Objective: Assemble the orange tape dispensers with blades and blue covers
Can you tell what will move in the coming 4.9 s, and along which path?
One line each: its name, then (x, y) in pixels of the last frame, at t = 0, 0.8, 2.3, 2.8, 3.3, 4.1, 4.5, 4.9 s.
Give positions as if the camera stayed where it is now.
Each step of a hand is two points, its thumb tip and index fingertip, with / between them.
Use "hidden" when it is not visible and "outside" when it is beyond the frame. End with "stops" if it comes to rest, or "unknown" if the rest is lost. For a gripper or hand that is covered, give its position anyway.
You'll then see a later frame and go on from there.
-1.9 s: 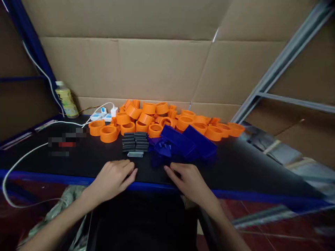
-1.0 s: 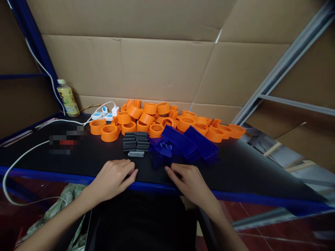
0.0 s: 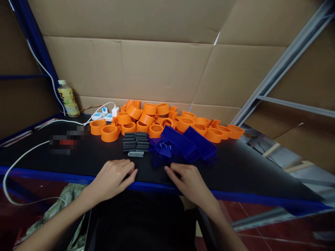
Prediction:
orange tape dispenser body: (235, 132) (235, 132) (235, 132) hidden hidden (120, 182) (113, 190) (116, 188)
left hand: (135, 171)/(129, 176) (135, 171)/(129, 176) (135, 171)/(129, 176) (135, 170)/(129, 176) (134, 169)/(129, 175) (114, 160)/(120, 146) (117, 156)/(125, 149) (122, 157)/(127, 150)
right hand: (166, 168)/(178, 180) (166, 168)/(178, 179) (232, 128)/(229, 127) unknown

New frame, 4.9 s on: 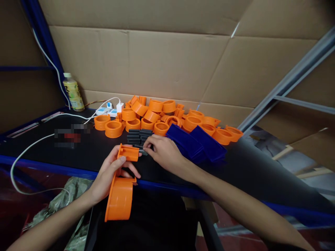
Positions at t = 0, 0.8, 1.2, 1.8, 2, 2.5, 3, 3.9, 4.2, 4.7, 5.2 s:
orange tape dispenser body: (120, 187) (124, 188) (118, 185) (121, 184) (124, 182) (129, 181) (121, 185) (117, 186) (128, 184) (132, 187) (134, 190)
serrated metal blade: (142, 151) (132, 148) (131, 145) (130, 144) (128, 143) (126, 143) (127, 144) (131, 145) (133, 142) (134, 144) (133, 147)
black roller: hidden hidden hidden hidden (146, 130) (128, 147) (126, 148) (133, 149) (136, 147) (136, 148) (133, 151)
small blue end clip: hidden hidden hidden hidden hidden hidden hidden hidden (155, 138) (145, 147) (144, 148)
left hand: (127, 154)/(131, 148) (131, 155)/(133, 152) (127, 151)/(131, 146) (128, 151)/(131, 147) (127, 150)/(129, 147) (129, 151)/(128, 145) (128, 150)/(127, 148) (132, 147)/(136, 147) (135, 145)/(139, 144) (136, 147)/(139, 146) (136, 149)/(137, 149)
right hand: (147, 147)/(146, 147) (140, 149)/(140, 151) (146, 132)/(145, 129) (151, 133)/(150, 131) (150, 133)/(147, 130) (139, 148)/(135, 144) (138, 156)/(130, 151) (158, 139)/(158, 130) (157, 145)/(151, 134) (143, 147)/(144, 144) (139, 151)/(143, 144)

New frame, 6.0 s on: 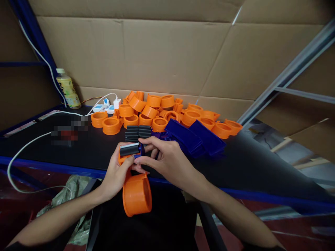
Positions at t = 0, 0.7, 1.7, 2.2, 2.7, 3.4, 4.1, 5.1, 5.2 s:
orange tape dispenser body: (135, 185) (137, 190) (142, 195) (136, 185) (123, 190) (132, 181) (137, 174) (110, 170) (111, 174)
serrated metal blade: (129, 146) hidden hidden hidden (117, 140) hidden hidden (94, 168) (95, 173)
black roller: (129, 151) (129, 163) (126, 158) (124, 144) hidden hidden hidden hidden hidden
small blue end clip: (140, 151) (142, 165) (140, 158) (133, 146) (104, 151) (113, 148) (109, 146) hidden hidden
long blue cover: (183, 134) (183, 134) (183, 134) (183, 134) (183, 134) (186, 123) (138, 150) (137, 173) (141, 176)
left hand: (136, 152)/(133, 147) (137, 165)/(133, 157) (125, 178)/(133, 144) (112, 161)/(126, 140) (99, 149)/(134, 139) (115, 142)/(136, 144) (119, 140)/(133, 135) (122, 188)/(111, 143) (126, 195)/(116, 149)
right hand: (136, 161)/(138, 142) (140, 174)/(139, 149) (151, 172)/(144, 160) (141, 182)/(141, 179) (154, 149)/(155, 158) (191, 121)/(191, 119) (153, 158)/(148, 156) (141, 169)/(140, 155) (139, 169)/(141, 159)

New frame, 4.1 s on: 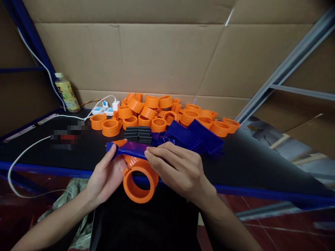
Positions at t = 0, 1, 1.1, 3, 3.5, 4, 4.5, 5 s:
orange tape dispenser body: (137, 174) (111, 171) (111, 175) (266, 119) (255, 123) (245, 126) stops
orange tape dispenser body: (230, 125) (230, 125) (230, 125) (230, 125) (230, 125) (231, 119) (232, 112) (214, 102)
long blue cover: (136, 151) (137, 173) (141, 175) (260, 108) (247, 112) (232, 117) stops
left hand: (118, 142)/(132, 136) (122, 188)/(110, 145) (127, 195)/(115, 150) (135, 160)/(145, 160) (135, 158)/(146, 163) (135, 158)/(146, 164) (137, 160)/(147, 166) (134, 161)/(144, 147)
right hand: (152, 158)/(147, 156) (140, 169)/(139, 156) (139, 169)/(140, 159) (269, 112)/(283, 112) unknown

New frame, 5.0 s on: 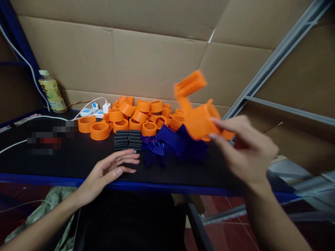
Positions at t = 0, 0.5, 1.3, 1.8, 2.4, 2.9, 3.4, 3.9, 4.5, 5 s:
orange tape dispenser body: (197, 110) (116, 193) (113, 191) (120, 196) (122, 204) (132, 191) (130, 193) (112, 192) (109, 194) (115, 193)
black roller: hidden hidden hidden hidden hidden (134, 144) (124, 155) (121, 152) (119, 158) (122, 157)
left hand: (122, 166)/(133, 151) (112, 151)/(120, 150) (115, 151)/(124, 147) (125, 166)/(132, 152) (129, 168)/(132, 160) (128, 160)/(125, 154) (128, 159)/(127, 151) (116, 151)/(123, 148) (117, 160)/(124, 149) (119, 157)/(126, 145)
right hand: (208, 136)/(213, 121) (137, 199)/(131, 187) (148, 147)/(145, 139) (138, 143)/(136, 139) (138, 144)/(137, 140) (141, 147)/(135, 143) (132, 154)/(128, 151) (137, 146)/(128, 145) (134, 153)/(136, 153) (140, 144)/(141, 145)

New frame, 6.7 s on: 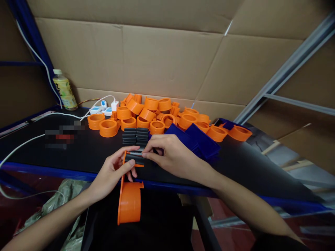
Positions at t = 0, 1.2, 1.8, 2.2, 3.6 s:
orange tape dispenser body: (129, 192) (127, 190) (116, 200) (116, 198) (123, 185)
black roller: (135, 160) (129, 156) (126, 161) (126, 159) (129, 146)
serrated metal blade: (136, 153) (130, 151) (129, 156) (128, 154) (128, 142)
left hand: (135, 159)/(138, 147) (129, 155)/(132, 150) (131, 158)/(132, 155) (131, 158)/(131, 154) (127, 143)/(130, 146)
right hand: (145, 152)/(146, 157) (140, 156)/(134, 146) (138, 162)/(135, 158) (137, 157)/(134, 155) (145, 155)/(142, 142)

